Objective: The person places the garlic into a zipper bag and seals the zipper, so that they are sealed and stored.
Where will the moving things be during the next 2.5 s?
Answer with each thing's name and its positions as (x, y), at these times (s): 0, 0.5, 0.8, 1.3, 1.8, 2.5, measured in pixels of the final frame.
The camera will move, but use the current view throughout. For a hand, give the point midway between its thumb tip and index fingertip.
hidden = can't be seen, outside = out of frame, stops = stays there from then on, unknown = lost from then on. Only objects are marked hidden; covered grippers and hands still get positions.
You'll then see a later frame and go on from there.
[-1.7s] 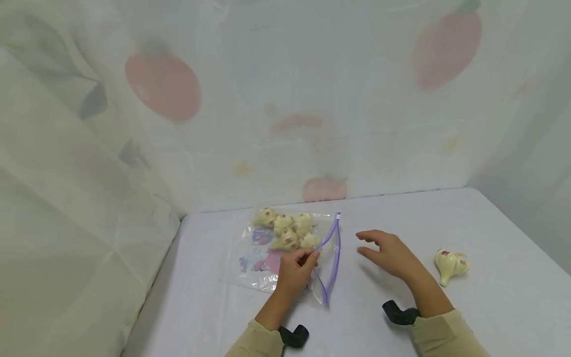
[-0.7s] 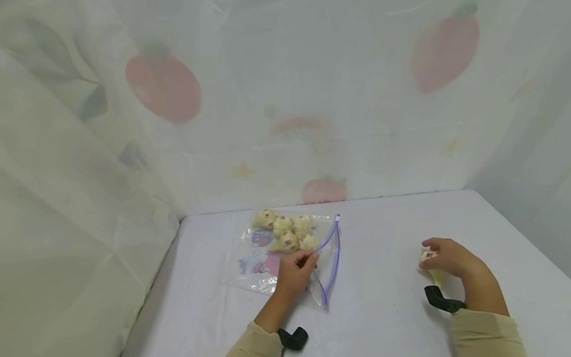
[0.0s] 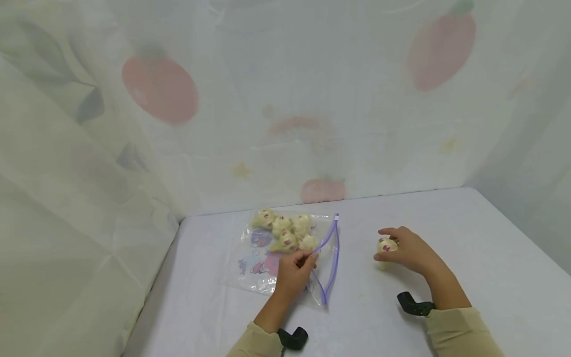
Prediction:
white garlic bulb with purple marks: (387, 248) (382, 244) (380, 243) (378, 239) (374, 238) (352, 244)
right hand: (372, 246) (366, 239) (362, 236) (362, 236) (367, 239) (343, 244)

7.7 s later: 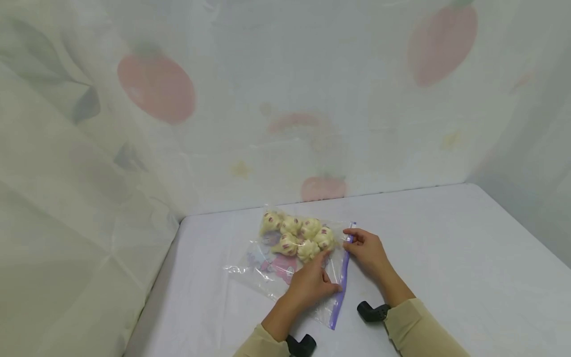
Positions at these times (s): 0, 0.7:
right hand: (339, 240) (347, 229)

